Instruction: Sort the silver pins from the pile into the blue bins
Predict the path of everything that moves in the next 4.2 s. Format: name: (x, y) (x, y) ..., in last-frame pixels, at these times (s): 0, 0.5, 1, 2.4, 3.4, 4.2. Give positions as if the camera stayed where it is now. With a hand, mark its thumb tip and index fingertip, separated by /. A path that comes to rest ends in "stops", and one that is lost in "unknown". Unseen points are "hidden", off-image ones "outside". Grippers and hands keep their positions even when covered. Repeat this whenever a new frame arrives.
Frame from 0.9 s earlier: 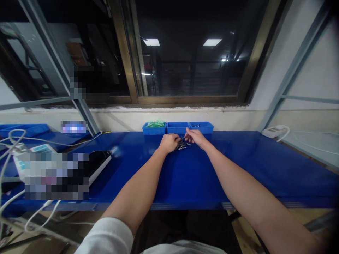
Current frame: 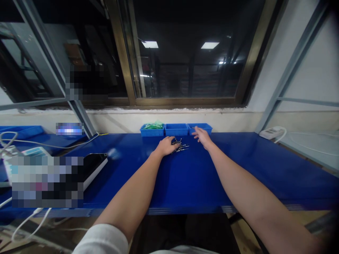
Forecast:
silver pin: hidden (184, 146) (181, 139) hidden hidden hidden
left hand: (179, 145)/(175, 138) (183, 151)/(177, 139) (179, 141)/(180, 142) (183, 151)/(177, 139) (182, 146)/(177, 139) (180, 139)/(179, 144)
right hand: (195, 128)/(192, 130) (186, 144)/(185, 144) (181, 137)/(182, 140) (186, 145)/(186, 144) (187, 143)/(186, 144) (182, 136)/(183, 137)

